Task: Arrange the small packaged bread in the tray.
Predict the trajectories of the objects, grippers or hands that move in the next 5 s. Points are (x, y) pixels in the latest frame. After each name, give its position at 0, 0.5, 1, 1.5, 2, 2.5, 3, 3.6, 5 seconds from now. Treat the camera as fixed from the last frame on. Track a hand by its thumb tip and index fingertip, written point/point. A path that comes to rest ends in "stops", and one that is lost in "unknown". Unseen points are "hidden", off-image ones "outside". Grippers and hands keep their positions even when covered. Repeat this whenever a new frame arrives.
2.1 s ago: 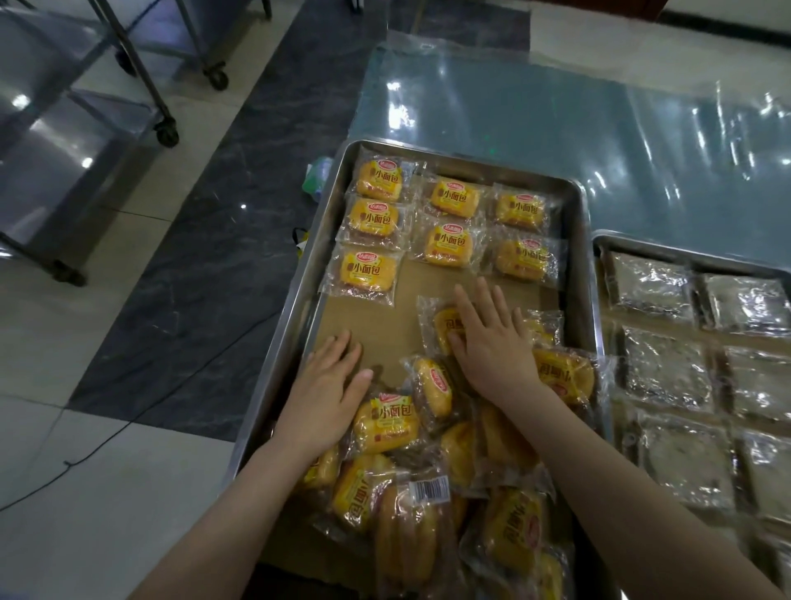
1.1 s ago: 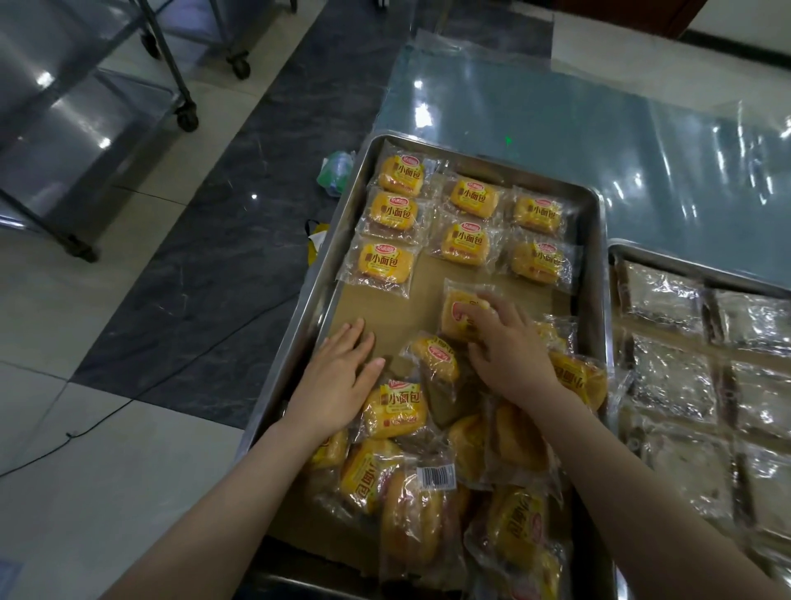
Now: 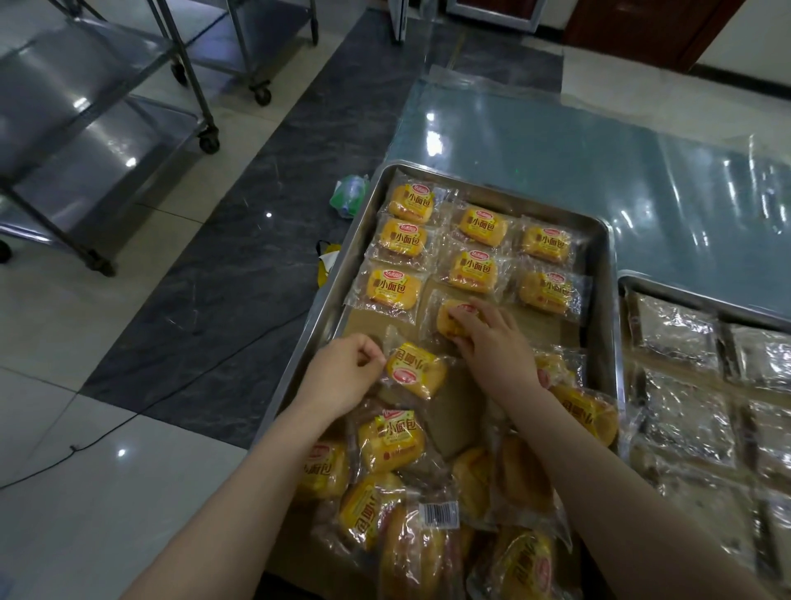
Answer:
small yellow packaged bread: (415, 369) (392, 353) (401, 354) (398, 396) (381, 362) (368, 352) (388, 351) (372, 346) (372, 346)
small yellow packaged bread: (552, 369) (552, 369) (552, 369) (552, 369) (552, 369) (552, 369) (544, 375) (544, 380) (543, 330)
left hand: (384, 358)/(384, 363) (365, 351)/(361, 353) (364, 344)/(380, 332) (347, 364)/(362, 377) (330, 350)/(357, 364) (365, 355)/(358, 308) (412, 356)/(419, 310) (479, 363)/(487, 319) (418, 353)/(411, 298)
right hand: (459, 335)/(455, 305) (439, 348)/(426, 310) (433, 344)/(422, 351) (443, 389)/(433, 392) (424, 402)/(421, 399) (457, 403)/(463, 393) (547, 376)/(542, 366) (531, 391)/(566, 364) (535, 337)/(553, 312)

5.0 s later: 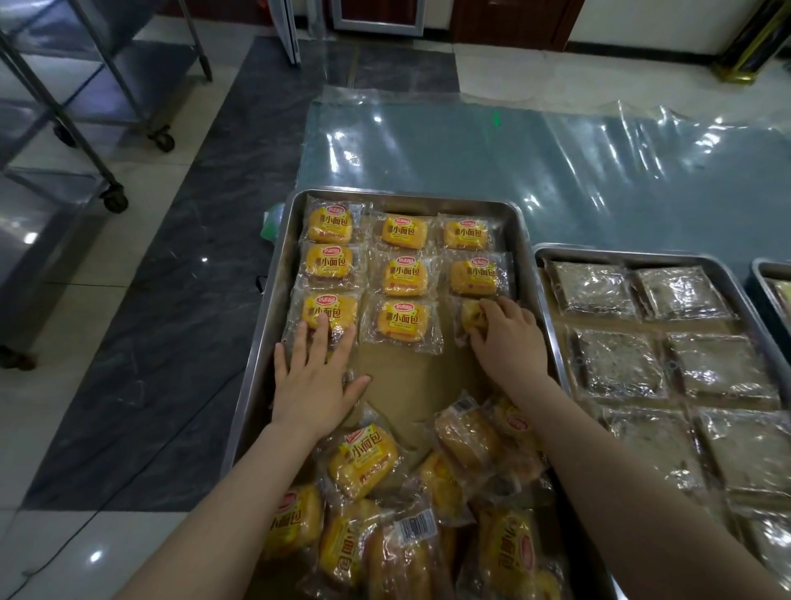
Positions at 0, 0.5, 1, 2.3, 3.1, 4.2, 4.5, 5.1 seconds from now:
small yellow packaged bread: (363, 459) (363, 459) (397, 454) (409, 406) (393, 375) (398, 380) stops
small yellow packaged bread: (349, 541) (349, 541) (354, 579) hidden hidden (376, 590) stops
small yellow packaged bread: (441, 484) (441, 484) (447, 497) (472, 473) (472, 473) (472, 473) (470, 483) (484, 528)
small yellow packaged bread: (468, 434) (468, 434) (471, 469) (531, 361) (509, 419) (495, 371) (494, 371) (494, 379)
left hand: (367, 371)/(347, 319) (344, 376)/(349, 338) (413, 509)/(421, 457) (405, 403)/(427, 382) (448, 401)/(430, 357) (442, 435)/(415, 389) (432, 452)/(414, 460) (428, 503)/(410, 476)
right hand: (474, 326)/(485, 298) (454, 357)/(455, 352) (442, 499)/(463, 417) (523, 374)/(545, 378) (488, 435)/(476, 391) (457, 417)/(447, 357) (468, 420)/(451, 380) (474, 461)/(469, 453)

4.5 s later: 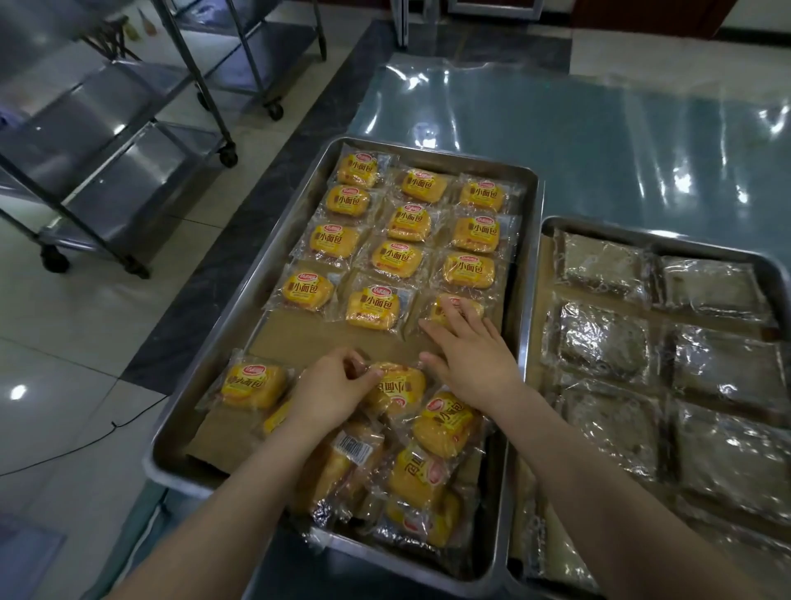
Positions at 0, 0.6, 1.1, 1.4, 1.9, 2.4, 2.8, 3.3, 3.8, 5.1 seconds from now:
small yellow packaged bread: (252, 385) (252, 385) (252, 385) (252, 385) (256, 383) (260, 381) (258, 392) (280, 353) (295, 330) (286, 329)
small yellow packaged bread: (394, 388) (370, 398) (351, 394) (360, 429) (394, 376) (370, 365) (367, 362) (368, 363) (364, 350) (352, 350)
left hand: (380, 366)/(363, 369) (348, 387)/(340, 363) (310, 397)/(316, 391) (322, 397)/(333, 399) (272, 371)/(277, 359) (284, 407)/(257, 349) (285, 441)/(284, 378) (319, 388)/(311, 339) (332, 363)/(323, 316) (283, 376)/(285, 340)
right hand: (422, 349)/(420, 316) (395, 363)/(387, 351) (396, 366)/(390, 350) (369, 377)/(361, 355) (415, 341)/(435, 330) (384, 384)/(401, 317) (366, 404)/(345, 356) (361, 406)/(348, 353) (362, 408)/(344, 341) (334, 361)/(335, 319)

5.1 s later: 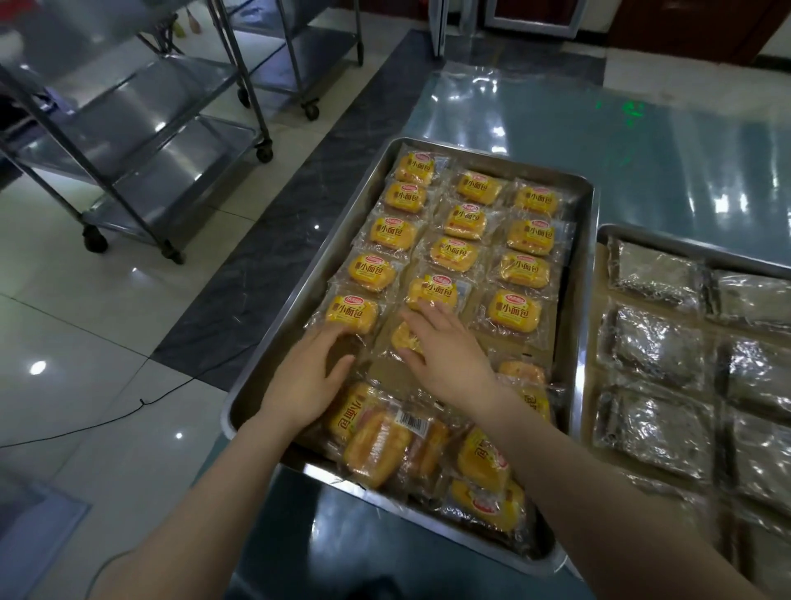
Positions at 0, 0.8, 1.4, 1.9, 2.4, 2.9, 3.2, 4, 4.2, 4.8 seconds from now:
small yellow packaged bread: (353, 409) (309, 403) (315, 373) (284, 372) (284, 372) (312, 361) (319, 363) stops
small yellow packaged bread: (379, 445) (411, 403) (394, 379) (353, 389) (298, 421) (316, 410) (323, 412) stops
small yellow packaged bread: (428, 448) (428, 448) (428, 448) (428, 448) (428, 448) (424, 440) (421, 435) (406, 392) (398, 396) (406, 380)
left hand: (354, 355)/(355, 322) (292, 374)/(282, 389) (346, 379)/(314, 329) (326, 379)/(333, 377) (273, 412)/(256, 396) (341, 409)/(347, 348) (345, 421)/(351, 361) (350, 443)/(350, 360) (350, 443)/(350, 360) (348, 441)/(356, 357)
right hand: (399, 345)/(400, 306) (423, 379)/(446, 359) (420, 404)/(418, 390) (405, 434)/(370, 426) (330, 414)/(335, 394) (378, 407)/(379, 385) (386, 454)/(408, 415) (423, 397)/(436, 398) (398, 413)/(451, 366) (376, 415)/(372, 361)

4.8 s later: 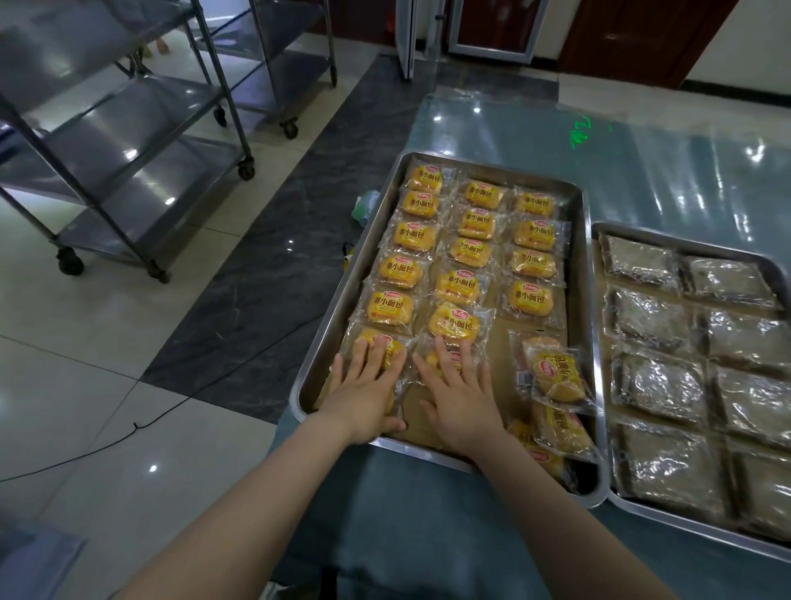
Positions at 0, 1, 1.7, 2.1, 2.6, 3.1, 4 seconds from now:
small yellow packaged bread: (557, 375) (444, 394) (438, 383) (447, 375) (474, 370) (429, 419) (446, 422)
left hand: (402, 420)/(403, 344) (419, 378)/(425, 355) (412, 388)/(399, 335) (408, 383)/(406, 366) (397, 381)/(399, 382) (387, 383)/(392, 373) (429, 385)/(425, 330)
right hand: (423, 395)/(416, 347) (463, 387)/(456, 386) (468, 411)/(453, 373) (478, 380)/(487, 356) (496, 364)/(491, 350) (433, 389)/(419, 380) (533, 343)/(536, 331)

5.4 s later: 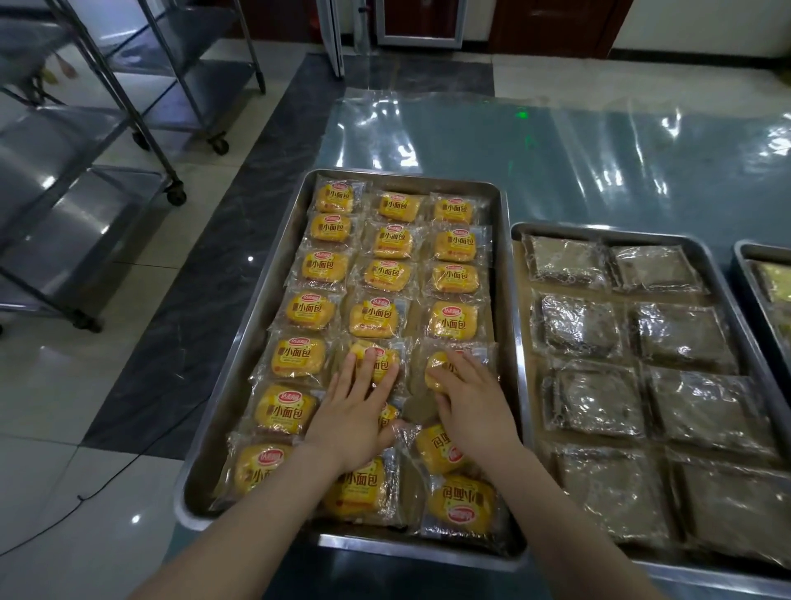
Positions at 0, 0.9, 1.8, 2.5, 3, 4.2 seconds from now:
small yellow packaged bread: (441, 448) (453, 445) (441, 455) (457, 438) (442, 429) (464, 439)
small yellow packaged bread: (461, 505) (461, 505) (461, 505) (461, 505) (461, 505) (426, 460)
left hand: (402, 420)/(394, 358) (405, 415)/(396, 356) (408, 450)/(405, 441) (407, 438)/(395, 379) (404, 446)/(394, 390) (427, 509)/(431, 454)
right hand: (439, 389)/(427, 364) (432, 448)/(443, 393) (458, 438)/(462, 432) (470, 422)/(505, 397) (422, 430)/(425, 384) (424, 459)/(438, 431)

